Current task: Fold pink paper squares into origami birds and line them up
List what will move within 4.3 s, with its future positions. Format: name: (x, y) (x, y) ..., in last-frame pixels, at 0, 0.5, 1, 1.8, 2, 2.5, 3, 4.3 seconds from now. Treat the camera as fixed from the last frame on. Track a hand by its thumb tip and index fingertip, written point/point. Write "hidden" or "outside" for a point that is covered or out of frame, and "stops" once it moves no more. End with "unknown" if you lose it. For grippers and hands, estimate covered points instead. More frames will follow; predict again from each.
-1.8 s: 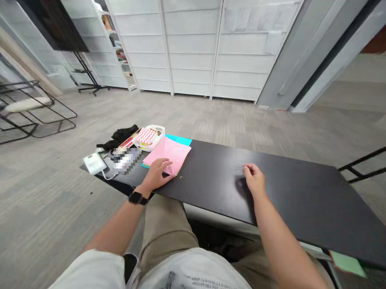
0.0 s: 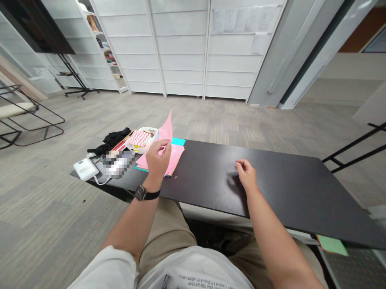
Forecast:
pink paper square: (166, 132) (211, 165) (218, 170) (217, 168) (218, 167) (216, 162) (220, 161) (217, 165)
left hand: (168, 144)/(170, 144) (232, 190)/(232, 185) (209, 172)/(211, 167) (211, 176)/(212, 166) (211, 187)/(213, 174) (210, 172)/(211, 169) (207, 169)/(208, 162) (211, 170)/(213, 165)
right hand: (236, 163)/(235, 163) (233, 165)/(231, 161) (228, 170)/(225, 168) (228, 170)/(226, 168) (229, 170)/(226, 167) (238, 170)/(230, 165) (237, 165)/(235, 165) (231, 171)/(229, 167)

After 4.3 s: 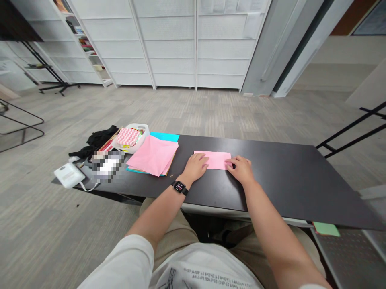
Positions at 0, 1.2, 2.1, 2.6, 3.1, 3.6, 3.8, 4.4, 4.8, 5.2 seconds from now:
left hand: (207, 165)/(210, 160) (210, 169)/(212, 161) (193, 159)/(197, 155) (212, 170)/(212, 164) (213, 170)/(211, 166) (213, 168)/(211, 166) (208, 163)/(209, 164) (203, 164)/(208, 163) (210, 168)/(208, 168) (214, 174)/(210, 171)
right hand: (228, 165)/(226, 160) (219, 168)/(219, 162) (226, 167)/(225, 162) (225, 166)/(224, 161) (224, 168)/(222, 163) (226, 165)/(223, 164) (224, 165)/(223, 161) (225, 168)/(219, 164) (225, 165)/(223, 165) (228, 163)/(226, 158)

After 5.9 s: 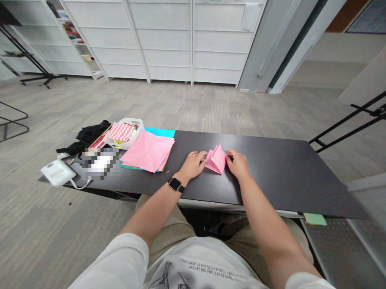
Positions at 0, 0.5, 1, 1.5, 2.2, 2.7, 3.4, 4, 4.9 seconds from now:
pink paper square: (216, 160) (216, 161) (211, 160) (212, 162) (212, 162) (211, 161) (209, 159) stops
left hand: (206, 161)/(210, 156) (210, 163)/(211, 165) (208, 162)/(204, 165) (208, 167)/(211, 164) (207, 166)/(210, 163) (205, 165)/(210, 163) (203, 158)/(205, 153) (211, 170)/(211, 151) (205, 163)/(208, 162)
right hand: (227, 157)/(224, 153) (225, 156)/(222, 156) (218, 162)/(217, 160) (218, 162)/(216, 159) (218, 160)/(216, 158) (218, 168)/(218, 157) (217, 164)/(213, 160) (220, 160)/(218, 151) (221, 160)/(218, 157)

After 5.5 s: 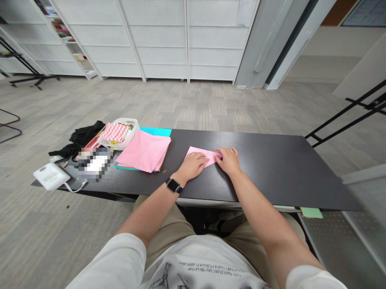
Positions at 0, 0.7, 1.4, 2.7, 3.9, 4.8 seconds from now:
left hand: (205, 164)/(210, 161) (207, 165)/(208, 159) (207, 165)/(209, 160) (206, 165)/(208, 159) (194, 156)/(198, 154) (202, 161)/(202, 161)
right hand: (217, 156)/(215, 152) (211, 159)/(214, 150) (232, 150)/(233, 145) (222, 159)/(214, 155) (223, 156)/(220, 143) (217, 157)/(216, 156)

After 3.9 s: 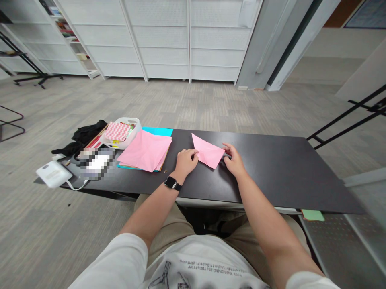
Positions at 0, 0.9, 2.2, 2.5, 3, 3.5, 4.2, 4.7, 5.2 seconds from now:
left hand: (195, 156)/(199, 154) (203, 162)/(204, 161) (205, 164)/(208, 163) (206, 164)/(209, 162) (208, 164)/(208, 162) (206, 165)/(208, 162) (207, 165)/(208, 160) (202, 161)/(200, 153) (204, 163)/(204, 158)
right hand: (224, 157)/(222, 144) (219, 157)/(217, 157) (219, 156)/(218, 153) (220, 156)/(218, 150) (210, 161)/(211, 158) (223, 154)/(226, 149) (213, 160)/(211, 159) (215, 160)/(212, 159) (217, 158)/(214, 154)

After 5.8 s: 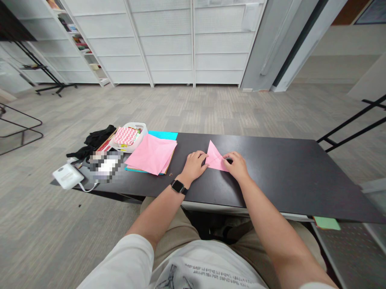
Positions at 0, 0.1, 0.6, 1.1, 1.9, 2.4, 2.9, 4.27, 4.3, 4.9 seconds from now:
pink paper square: (215, 158) (215, 155) (216, 151) (216, 152) (210, 145) (211, 164) (212, 164) (212, 160) stops
left hand: (208, 165)/(209, 157) (207, 162)/(207, 155) (205, 158)/(206, 156) (204, 154)/(205, 153) (199, 150)/(196, 148) (201, 155)/(202, 152) (209, 161)/(210, 160) (210, 167)/(212, 162) (210, 167)/(212, 162) (210, 167)/(211, 166)
right hand: (224, 160)/(223, 159) (225, 158)/(224, 158) (223, 156)/(223, 157) (222, 158)/(222, 158) (225, 158)/(224, 151) (225, 155)/(222, 152) (217, 165)/(214, 161) (224, 164)/(217, 160) stops

